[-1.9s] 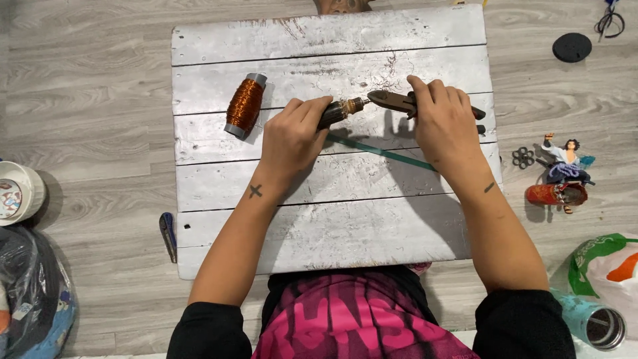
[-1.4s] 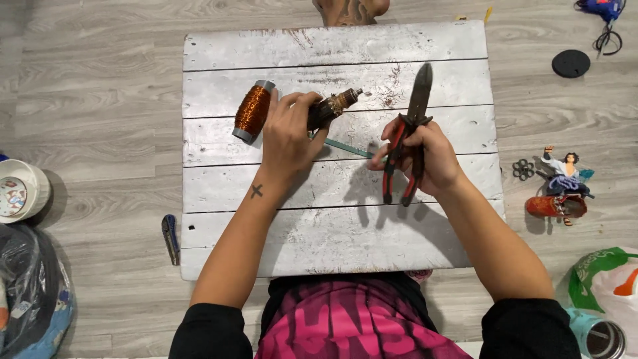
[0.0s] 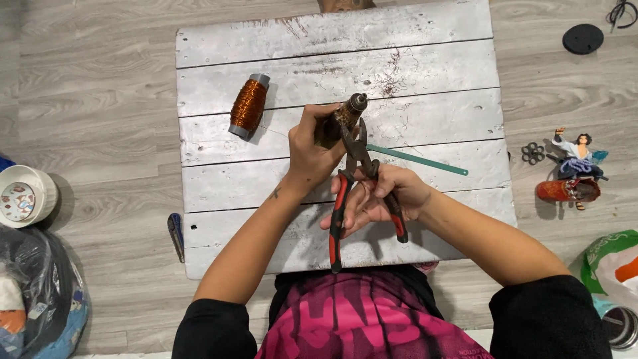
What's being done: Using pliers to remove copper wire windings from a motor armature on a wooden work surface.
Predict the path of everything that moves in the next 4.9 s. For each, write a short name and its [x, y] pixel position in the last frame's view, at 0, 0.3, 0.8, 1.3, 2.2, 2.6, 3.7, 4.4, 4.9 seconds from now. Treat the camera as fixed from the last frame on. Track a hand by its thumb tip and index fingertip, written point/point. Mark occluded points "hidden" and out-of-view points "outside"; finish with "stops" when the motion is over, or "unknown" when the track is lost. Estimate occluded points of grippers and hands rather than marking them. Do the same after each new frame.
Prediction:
dark metal motor armature: [339, 120] [336, 131] [331, 128] [324, 110] [332, 126] [330, 130] [337, 129] [338, 131] [336, 138]
red and black cutting pliers: [361, 175] [356, 183] [361, 183] [416, 124] [389, 128] [386, 134] [406, 136] [391, 132] [396, 133]
left hand: [358, 130]/[337, 115] [361, 135]/[347, 119] [356, 132]/[344, 117] [331, 118]/[322, 95] [323, 125]/[335, 112] [320, 136]/[330, 117] [332, 119]/[340, 113] [329, 135]/[337, 119] [336, 149]/[341, 123]
right hand: [385, 197]/[332, 190] [371, 208]/[338, 190] [369, 203]/[341, 206] [414, 148]/[393, 133] [408, 136]/[395, 108] [405, 135]/[396, 123] [420, 149]/[417, 145] [411, 131]/[403, 117] [409, 122]/[409, 122]

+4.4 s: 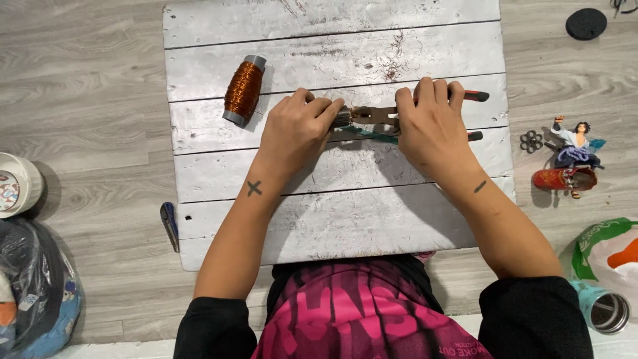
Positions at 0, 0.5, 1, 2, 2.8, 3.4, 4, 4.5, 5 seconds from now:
dark metal motor armature: [339, 117] [336, 123] [334, 107] [334, 100] [346, 106] [343, 108] [343, 106] [337, 107] [333, 106]
red and black cutting pliers: [393, 118] [398, 118] [408, 114] [404, 110] [401, 109] [399, 114] [405, 110] [396, 113] [407, 109]
left hand: [329, 120]/[338, 103] [336, 136]/[342, 108] [342, 118]/[344, 92] [349, 117]/[330, 92] [358, 116]/[342, 98] [353, 120]/[343, 102] [350, 116]/[347, 107] [344, 113]/[342, 102] [346, 116]/[337, 100]
right hand: [414, 117]/[406, 102] [412, 107]/[412, 107] [417, 107]/[407, 106] [419, 125]/[410, 99] [416, 119]/[412, 105] [408, 115]/[412, 114] [411, 117]/[410, 98] [423, 111]/[408, 98] [426, 121]/[418, 101]

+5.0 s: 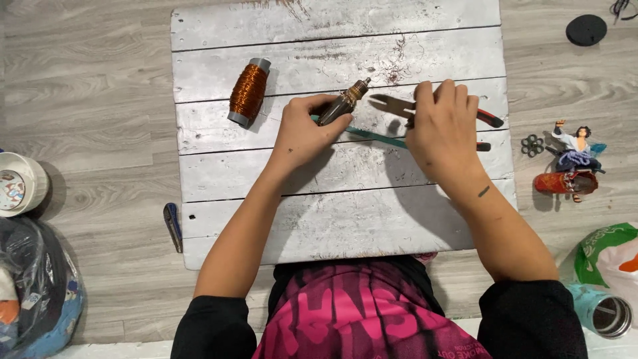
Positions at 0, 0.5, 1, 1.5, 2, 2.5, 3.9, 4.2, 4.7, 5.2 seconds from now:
dark metal motor armature: [338, 108] [322, 102] [312, 97] [310, 112] [312, 131] [329, 122] [328, 113] stops
red and black cutting pliers: [411, 111] [458, 98] [470, 104] stops
teal hacksaw blade: [389, 141] [389, 141] [389, 141] [390, 143] [396, 134] [372, 110] [335, 97] [332, 95] [341, 149] [334, 111]
left hand: [351, 117]/[342, 101] [339, 112]/[317, 95] [326, 106]/[314, 85] [323, 123]/[318, 101] [328, 142]/[322, 122] [333, 133]/[330, 112] [330, 123]/[326, 104] stops
right hand: [430, 123]/[422, 103] [456, 115]/[471, 99] [449, 150]/[461, 137] [437, 162]/[445, 161] [431, 176]/[438, 177] [393, 155]/[389, 152] [344, 153]/[344, 105] [343, 149]/[340, 100] [359, 210]/[352, 156] [345, 172]/[342, 119]

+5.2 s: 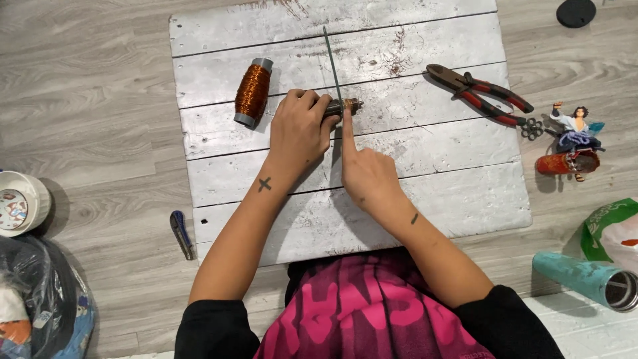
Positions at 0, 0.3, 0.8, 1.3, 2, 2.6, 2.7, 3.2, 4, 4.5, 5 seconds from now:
dark metal motor armature: [331, 108] [330, 108] [330, 108] [330, 107] [330, 107] [330, 105] [331, 105] [331, 106] [331, 106] [343, 117] [336, 115]
teal hacksaw blade: [342, 105] [355, 125] [342, 107] [347, 129] [356, 145] [352, 138] [354, 145] [349, 131] [359, 152] [362, 151] [364, 139]
left hand: [336, 116]/[327, 101] [337, 117]/[328, 101] [337, 117]/[329, 99] [338, 114]/[329, 98] [340, 113]/[330, 99] [340, 113]/[329, 99] [341, 113]/[329, 98] [340, 113]/[328, 98] [341, 115]/[330, 99] [357, 127]/[348, 99] [245, 197]/[234, 181]
right hand: [354, 165]/[348, 113] [373, 184]/[364, 132] [359, 158]/[351, 112] [367, 186]/[358, 138] [382, 199]/[368, 149] [376, 193]/[363, 145] [376, 200]/[365, 151] [371, 186]/[357, 138] [386, 205]/[369, 155] [387, 193]/[396, 149] [565, 203]/[574, 182]

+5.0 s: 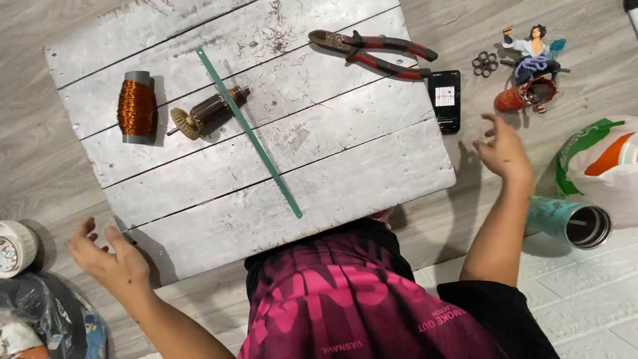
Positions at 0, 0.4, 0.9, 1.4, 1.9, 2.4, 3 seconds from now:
left hand: [110, 233]/[90, 220] [89, 240]/[69, 227] [81, 239]/[61, 228] [84, 237]/[69, 226] [118, 271]/[105, 268] [188, 272]/[190, 268] [260, 278]/[264, 267]
right hand: [474, 142]/[482, 117] [441, 134]/[432, 113] [438, 133]/[429, 101] [441, 123]/[433, 95] [439, 124]/[433, 96] [428, 124]/[424, 97] [417, 116]/[421, 93]

